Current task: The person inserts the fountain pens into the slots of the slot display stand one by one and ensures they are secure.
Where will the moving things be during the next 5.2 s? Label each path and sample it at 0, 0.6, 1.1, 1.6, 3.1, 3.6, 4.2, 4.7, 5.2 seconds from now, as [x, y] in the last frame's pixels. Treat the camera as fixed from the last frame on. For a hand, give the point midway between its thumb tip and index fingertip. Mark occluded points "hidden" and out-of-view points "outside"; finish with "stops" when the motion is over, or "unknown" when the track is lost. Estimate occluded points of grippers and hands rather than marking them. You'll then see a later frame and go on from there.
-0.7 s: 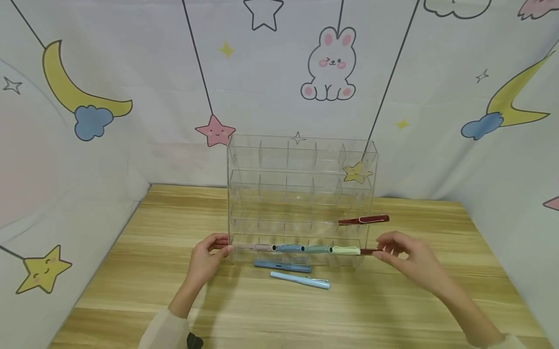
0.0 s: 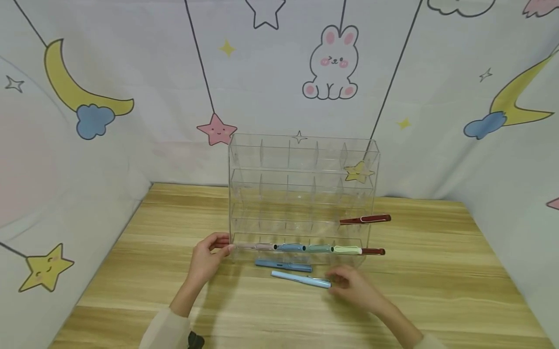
pale sky-blue fountain pen: [301, 279] [302, 279] [303, 287] [313, 277] [342, 220] stops
right hand: [321, 281] [313, 283] [314, 289] [330, 277] [351, 221] [345, 218] [350, 212] [352, 216] [352, 217]

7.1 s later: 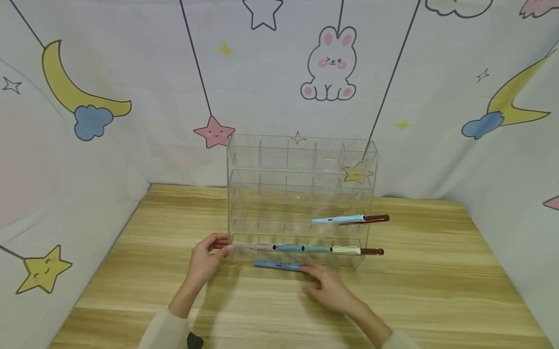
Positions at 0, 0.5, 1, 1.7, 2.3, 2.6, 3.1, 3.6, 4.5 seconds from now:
medium blue fountain pen: [283, 266] [282, 273] [281, 284] [283, 292] [313, 228] [316, 215] [318, 218] [311, 218] [309, 217]
right hand: [296, 276] [292, 277] [296, 280] [300, 289] [334, 237] [335, 224] [333, 224] [323, 220] [318, 213]

